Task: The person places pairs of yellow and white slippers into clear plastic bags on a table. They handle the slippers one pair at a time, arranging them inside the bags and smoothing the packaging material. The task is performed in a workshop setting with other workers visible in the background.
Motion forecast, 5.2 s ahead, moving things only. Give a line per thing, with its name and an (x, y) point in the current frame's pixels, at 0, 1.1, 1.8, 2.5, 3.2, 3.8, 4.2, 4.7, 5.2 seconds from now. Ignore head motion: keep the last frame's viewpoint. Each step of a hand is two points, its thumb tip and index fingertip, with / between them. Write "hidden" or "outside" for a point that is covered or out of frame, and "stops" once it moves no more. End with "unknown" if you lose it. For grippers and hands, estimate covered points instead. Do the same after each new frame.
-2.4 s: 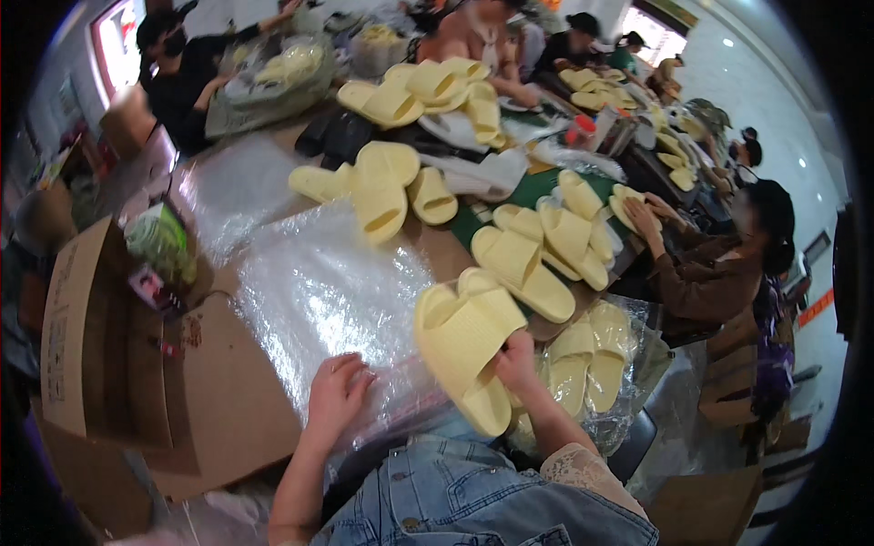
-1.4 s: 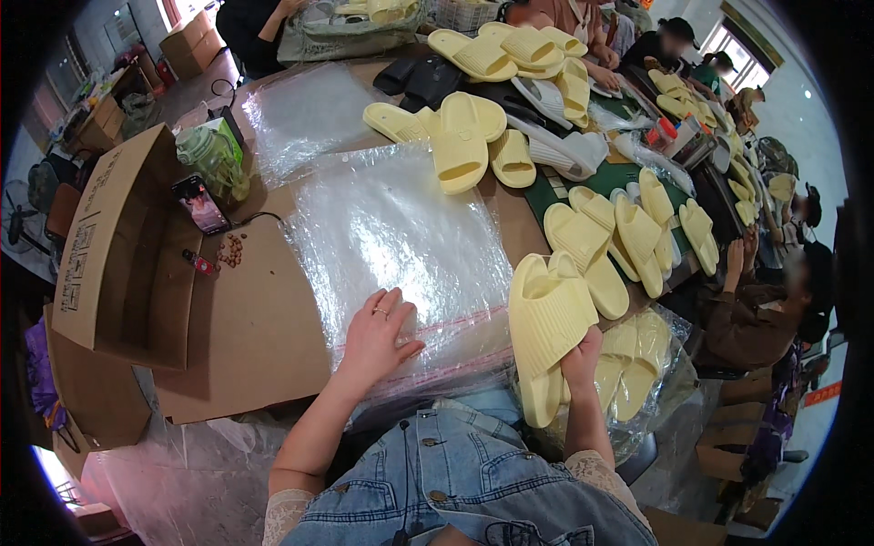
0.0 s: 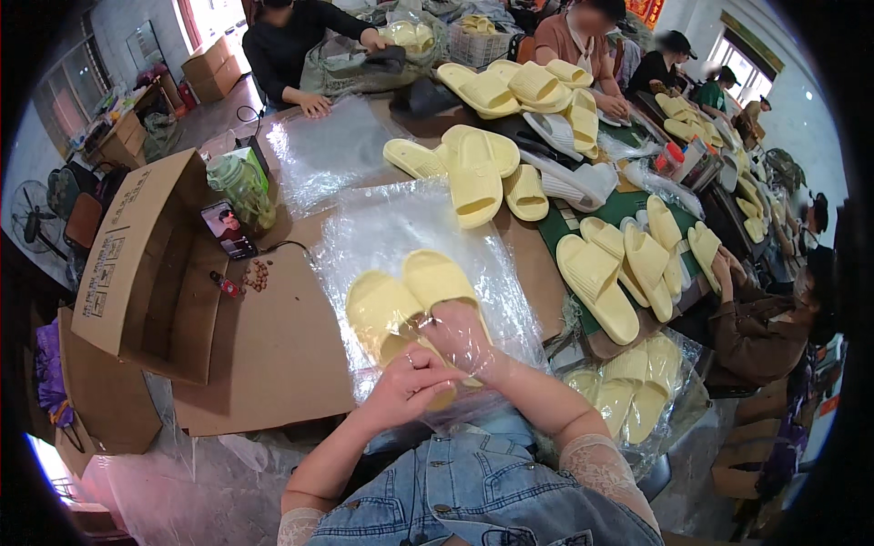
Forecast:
pair of yellow slippers: (414, 308) (424, 283) (413, 278) (453, 312) (671, 358) (663, 385) (665, 383) (655, 381) (655, 381)
clear plastic bag: (421, 293) (427, 286) (427, 288) (453, 305) (675, 364) (662, 389) (662, 385) stops
left hand: (449, 388)/(461, 375) (402, 347)/(397, 321) (380, 339)/(387, 326) (393, 343)/(366, 296) (382, 335)/(363, 293) (381, 336)/(364, 297) (385, 338)/(369, 300) (383, 338)/(365, 302) (395, 340)/(377, 307)
right hand: (417, 322)/(435, 325) (470, 293)/(470, 288) (408, 283)/(427, 279) (446, 317)/(456, 316) (675, 365)/(675, 371) (669, 389)/(674, 393) (663, 396)/(673, 400) (657, 276)/(675, 260) (665, 256)/(668, 248)

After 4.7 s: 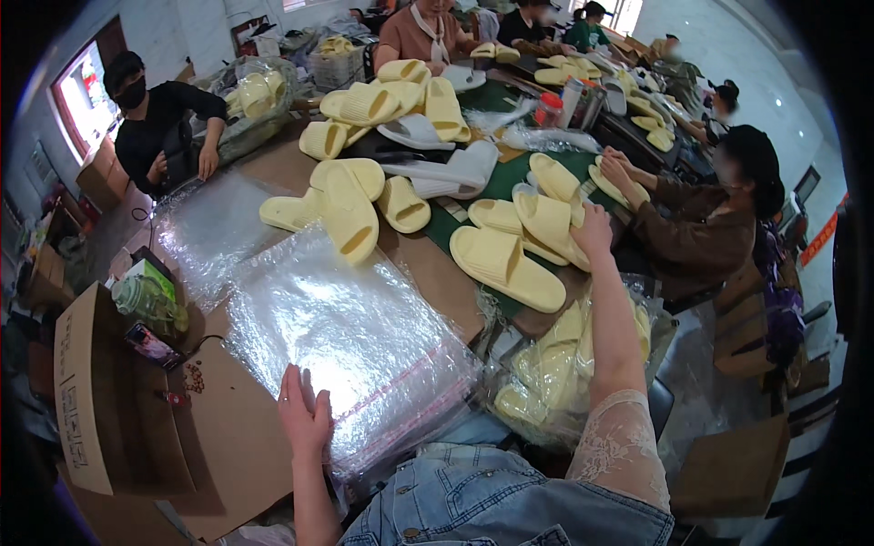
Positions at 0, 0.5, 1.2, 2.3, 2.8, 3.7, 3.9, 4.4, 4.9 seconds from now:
pair of yellow slippers: (584, 341) (584, 341) (584, 341) (584, 341) (584, 341) (584, 341) (584, 341) (584, 341) (618, 347)
clear plastic bag: (582, 347) (582, 347) (582, 347) (582, 347) (582, 347) (582, 347) (582, 347) (582, 347) (621, 353)
pair of yellow slippers: (553, 212) (554, 204) (374, 334) (450, 408) (411, 387) (328, 334) stops
clear plastic bag: (348, 348) (348, 348) (348, 348) (341, 348) (326, 348) (342, 354) (342, 353) (354, 366) (354, 366)
left hand: (323, 395)/(293, 368) (333, 393)/(305, 369) (354, 408)/(320, 384) (345, 389)/(341, 378) (362, 389)/(361, 379) (374, 419)/(367, 404) (385, 429)/(366, 403) (500, 446)/(504, 415) (501, 435)/(507, 428)
right hand: (571, 228)/(585, 204) (572, 206)/(572, 197) (386, 327)/(395, 319) (460, 402)/(441, 392) (406, 389)/(421, 379) (326, 343)/(333, 320) (377, 389)/(358, 357) (616, 324)/(614, 312) (594, 368)/(609, 321)

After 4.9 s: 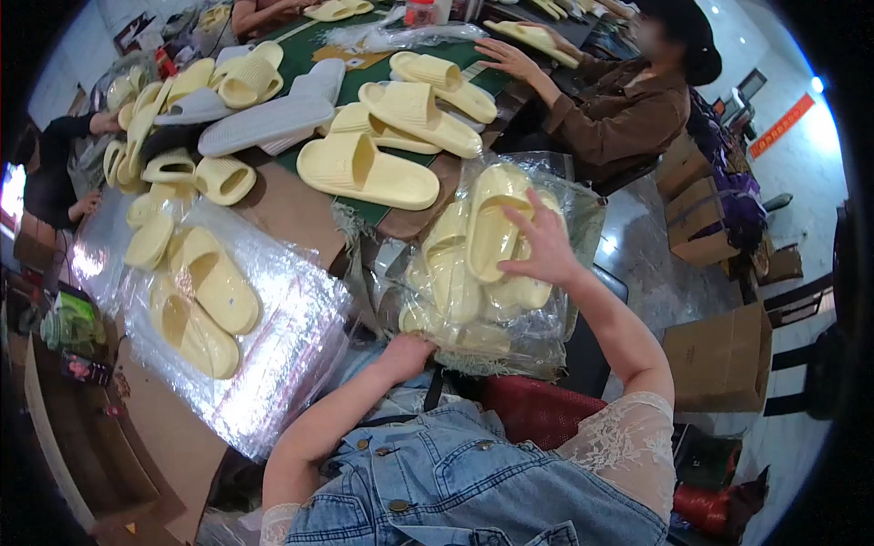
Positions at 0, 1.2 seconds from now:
pair of yellow slippers: (511, 232) (508, 264)
clear plastic bag: (513, 239) (508, 268)
left hand: (423, 361)/(429, 351) (443, 392)/(452, 388)
right hand: (504, 265)/(509, 207) (610, 263)/(602, 256)

